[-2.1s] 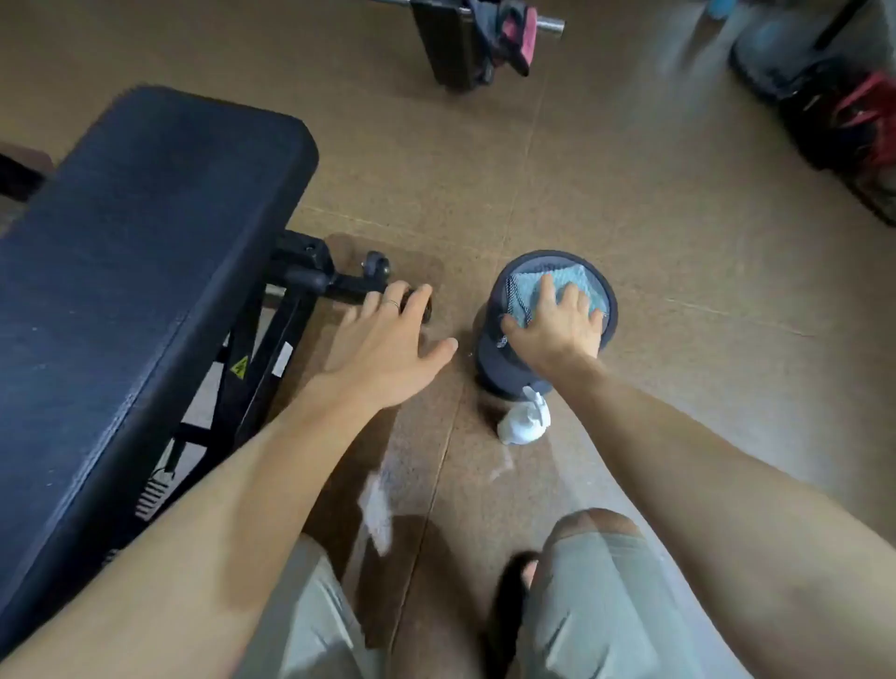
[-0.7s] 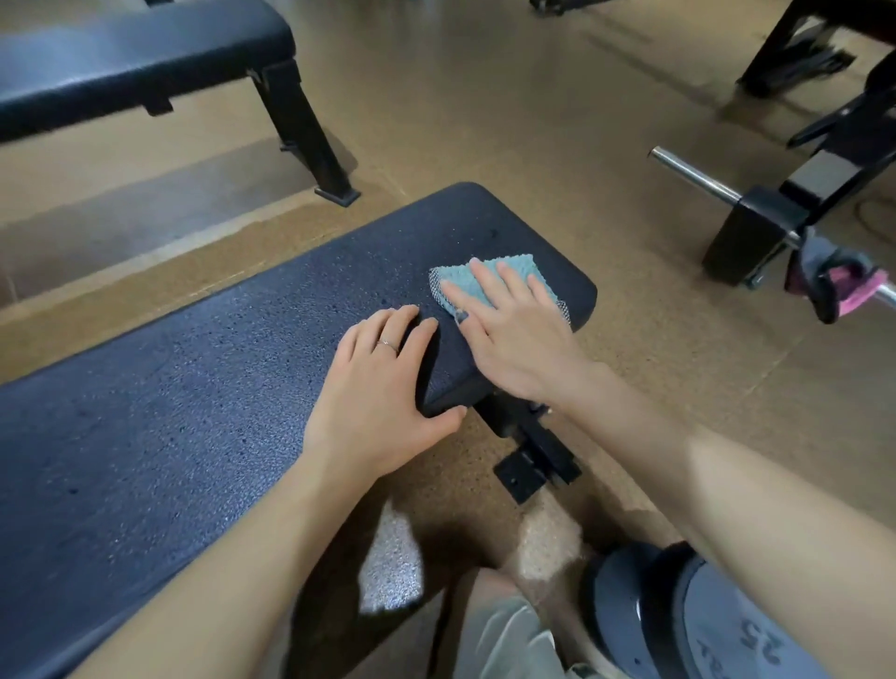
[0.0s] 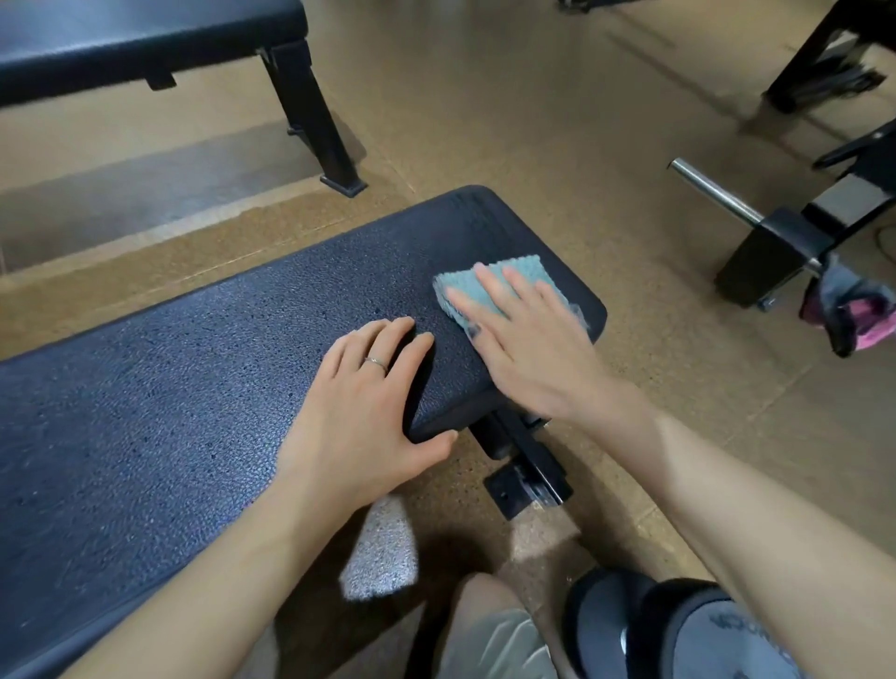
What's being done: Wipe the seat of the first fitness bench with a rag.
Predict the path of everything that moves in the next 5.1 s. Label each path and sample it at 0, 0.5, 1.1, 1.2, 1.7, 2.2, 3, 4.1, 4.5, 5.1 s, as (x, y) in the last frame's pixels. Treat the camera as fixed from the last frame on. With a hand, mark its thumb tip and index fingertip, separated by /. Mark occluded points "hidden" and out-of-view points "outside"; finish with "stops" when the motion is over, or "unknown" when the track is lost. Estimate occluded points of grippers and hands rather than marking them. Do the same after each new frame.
light blue-green rag: (504, 293) (511, 236) (530, 247) (551, 268) (415, 321) (372, 250) (417, 221) (381, 391) (492, 343) (458, 368)
left hand: (452, 435)/(421, 339) (454, 439)/(423, 341) (452, 441)/(423, 344) (451, 438)/(423, 342) (375, 486)/(304, 401) (350, 491)/(273, 412) (349, 490)/(271, 414) (348, 486)/(271, 418) (352, 487)/(266, 411) (308, 543)/(237, 409)
right hand: (480, 324)/(457, 289) (508, 253)/(491, 225) (534, 265)/(514, 235) (557, 289)/(536, 254) (390, 372)/(358, 333) (337, 284)/(321, 246) (379, 236)/(376, 224) (357, 445)/(332, 393) (460, 373)/(447, 329) (434, 384)/(430, 342)

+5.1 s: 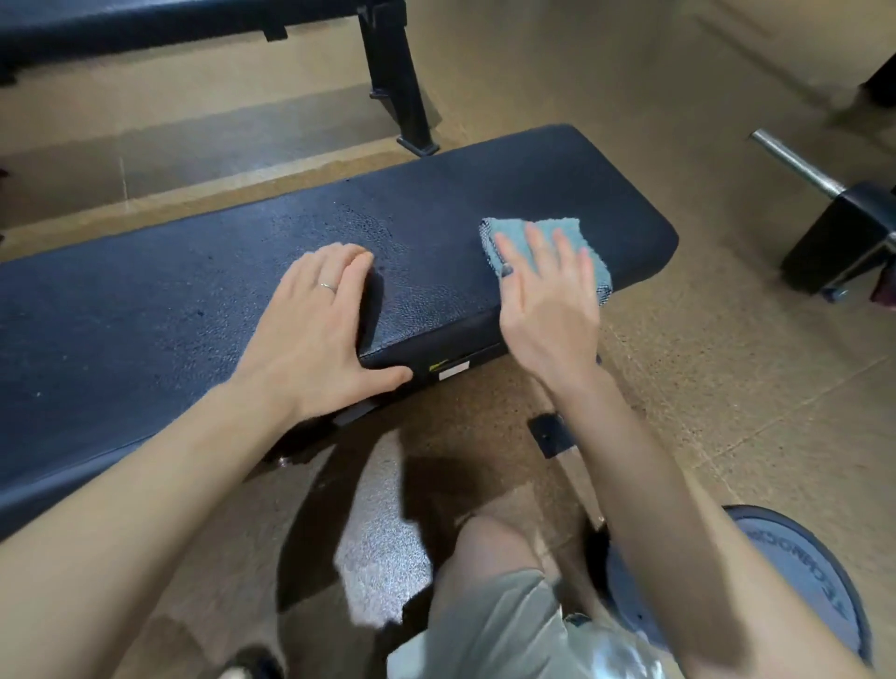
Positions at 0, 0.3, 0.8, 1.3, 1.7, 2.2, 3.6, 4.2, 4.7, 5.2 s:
light blue-green rag: (543, 258) (362, 325) (346, 327) (322, 194) (378, 188) (305, 195) (205, 282) (234, 338) (257, 346) (225, 375)
left hand: (410, 374)/(360, 268) (324, 385)/(271, 305) (290, 361)/(261, 293) (328, 398)/(270, 295) (330, 401)/(270, 301) (144, 348)/(123, 313) (93, 349)/(104, 306) (93, 349)/(105, 309) (98, 349)/(106, 308) (87, 351)/(102, 308)
right hand: (520, 272)/(515, 243) (307, 374)/(305, 322) (296, 363)/(301, 320) (288, 216)/(279, 189) (339, 217)/(336, 179) (250, 218)/(258, 208) (173, 316)/(167, 286) (200, 385)/(202, 337) (218, 386)/(222, 336) (196, 425)/(191, 372)

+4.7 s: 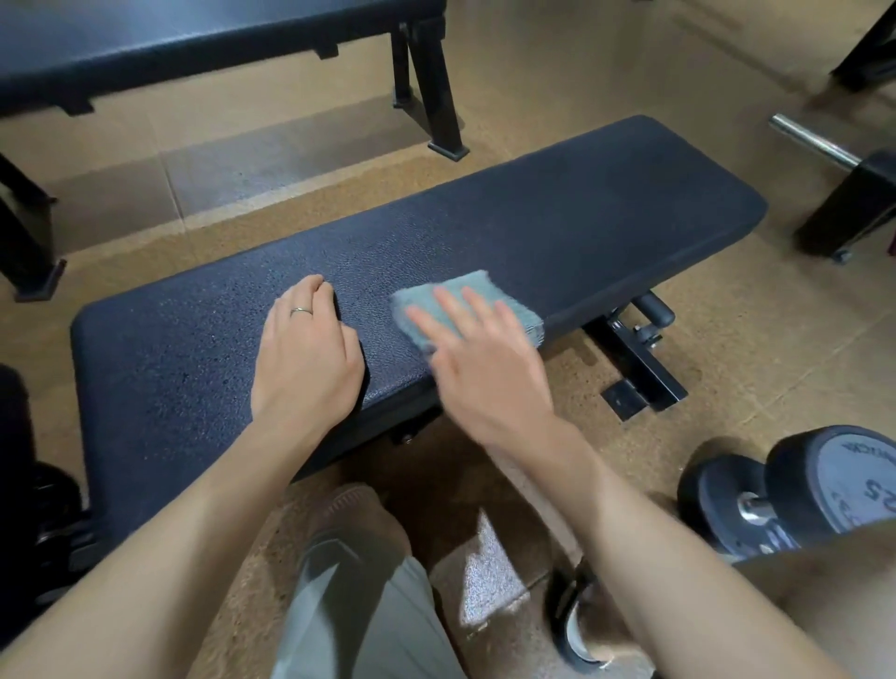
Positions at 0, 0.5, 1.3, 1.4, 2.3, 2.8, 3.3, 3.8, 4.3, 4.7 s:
light blue-green rag: (465, 314) (446, 339) (457, 189) (508, 173) (357, 222) (362, 277) (398, 343) (457, 338) (444, 337) (304, 245)
left hand: (332, 327)/(321, 294) (334, 327)/(319, 294) (330, 323)/(313, 296) (329, 323)/(312, 297) (321, 330)/(301, 301) (281, 377)/(248, 347) (278, 383)/(247, 344) (278, 384)/(246, 346) (271, 387)/(247, 346) (252, 385)/(224, 345)
right hand: (443, 348)/(424, 311) (432, 381)/(409, 341) (432, 194)/(423, 190) (485, 176)/(484, 181) (318, 249)/(305, 224) (334, 319)/(319, 288) (365, 390)/(353, 343) (418, 366)/(423, 320) (409, 383)/(397, 338) (286, 261)/(256, 245)

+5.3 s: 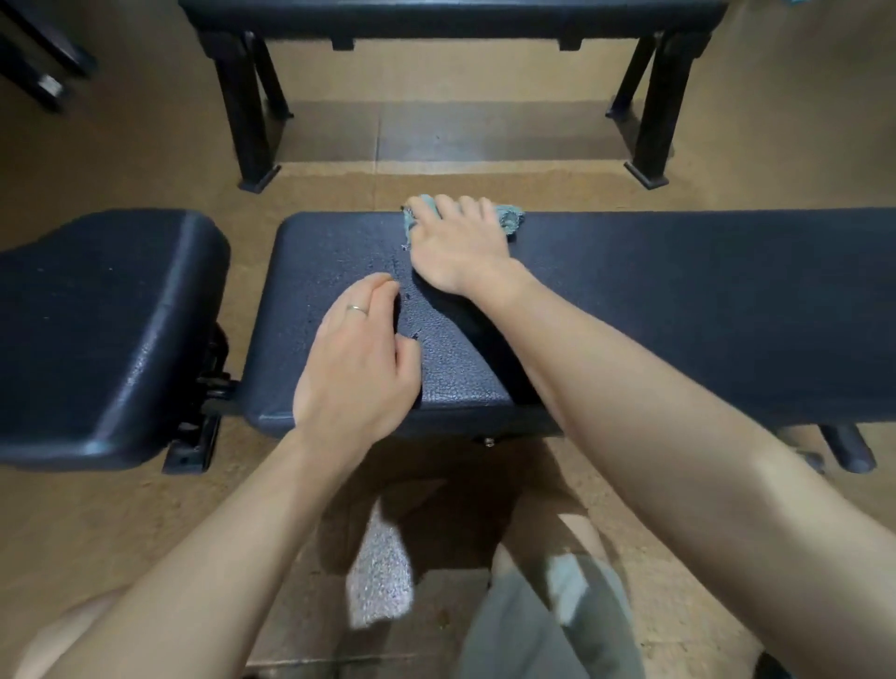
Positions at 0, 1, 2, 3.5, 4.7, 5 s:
light blue-green rag: (461, 220) (350, 297) (441, 370) (330, 224) (306, 232) (350, 218)
left hand: (400, 332)/(392, 286) (267, 312)/(282, 270) (276, 307)/(293, 273) (191, 297)/(191, 249) (188, 293)/(188, 246) (184, 292)/(187, 244)
right hand: (423, 229)/(417, 211) (296, 323)/(320, 283) (394, 384)/(431, 345) (269, 262)/(283, 238) (263, 287)/(286, 265) (315, 205)/(348, 216)

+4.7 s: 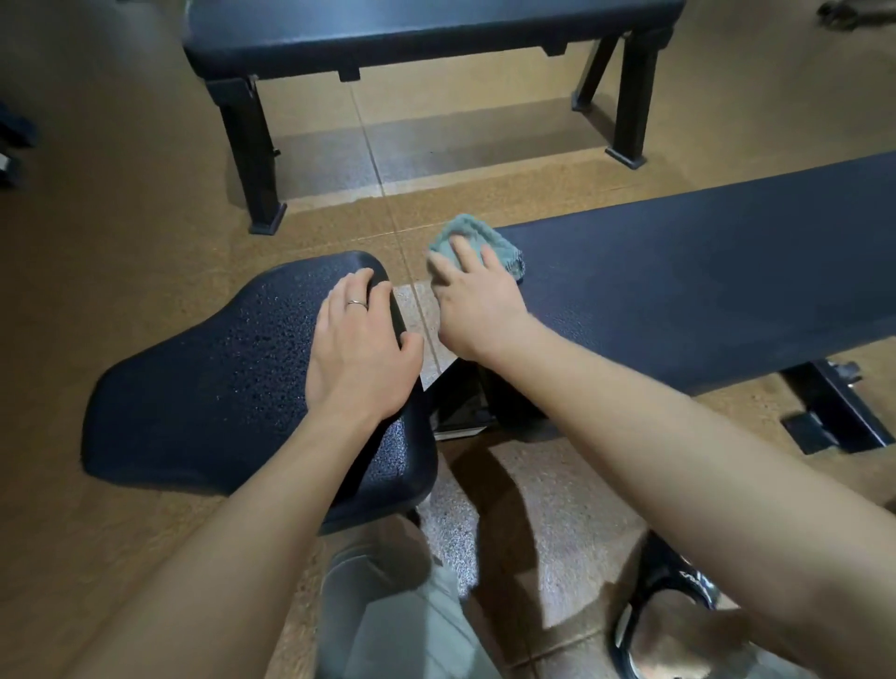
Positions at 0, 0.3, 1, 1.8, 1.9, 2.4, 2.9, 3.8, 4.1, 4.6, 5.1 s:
light blue-green rag: (475, 252) (505, 232) (551, 373) (684, 349) (673, 350) (478, 244) (485, 279) (311, 369) (331, 377) (325, 298) (334, 278)
left hand: (404, 328)/(381, 285) (402, 327)/(380, 284) (404, 324)/(380, 279) (406, 328)/(383, 281) (407, 328)/(384, 281) (405, 328)/(384, 279) (392, 323)/(375, 279) (233, 345)/(218, 315) (232, 344)/(216, 310) (228, 347)/(217, 311) (223, 343)/(216, 312)
right hand: (448, 311)/(445, 288) (481, 225)/(491, 231) (517, 428)/(514, 375) (647, 389)/(661, 347) (622, 388)/(634, 343) (466, 243)/(450, 237) (465, 356)/(453, 308) (288, 397)/(318, 335) (292, 410)/(323, 353) (293, 321)/(325, 281) (335, 269)/(352, 243)

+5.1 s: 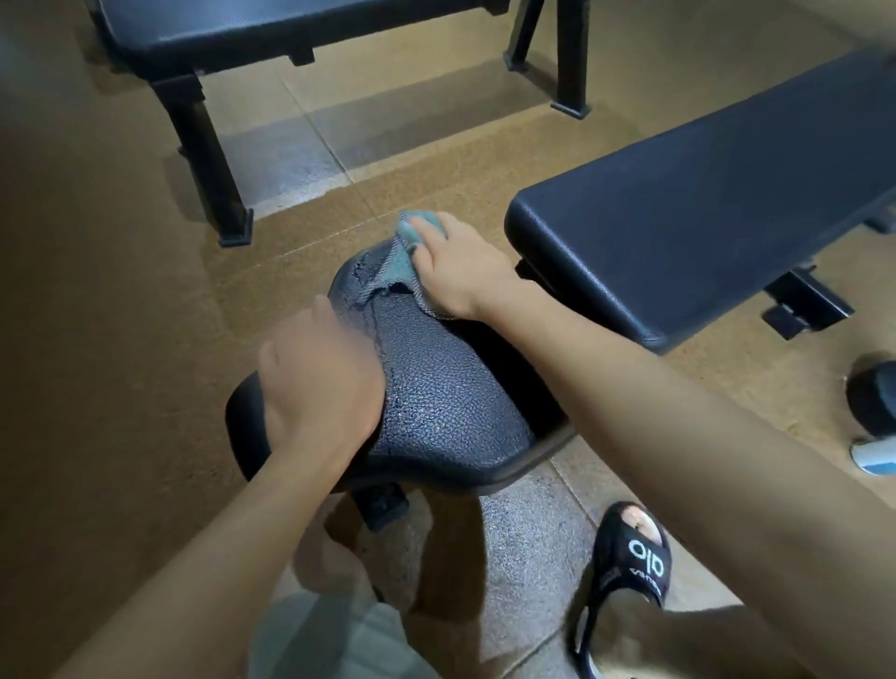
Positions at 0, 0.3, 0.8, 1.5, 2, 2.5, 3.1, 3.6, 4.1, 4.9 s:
light blue-green rag: (412, 256) (546, 411) (520, 378) (379, 394) (349, 378) (377, 257) (424, 254) (420, 270) (288, 394) (293, 429)
left hand: (349, 335)/(314, 311) (353, 336)/(313, 313) (350, 339)/(312, 308) (253, 371)/(276, 380) (249, 374)/(275, 387) (237, 374)/(269, 373) (240, 374)/(265, 376) (239, 373)/(268, 381) (186, 394)/(264, 377) (160, 357)/(244, 369)
right hand: (419, 245)/(418, 219) (551, 386)/(541, 363) (531, 355)/(530, 344) (360, 452)/(357, 382) (335, 434)/(326, 369) (382, 226)/(395, 235) (435, 234)/(456, 245) (410, 249)/(444, 245) (271, 432)/(260, 383) (325, 485)/(275, 432)

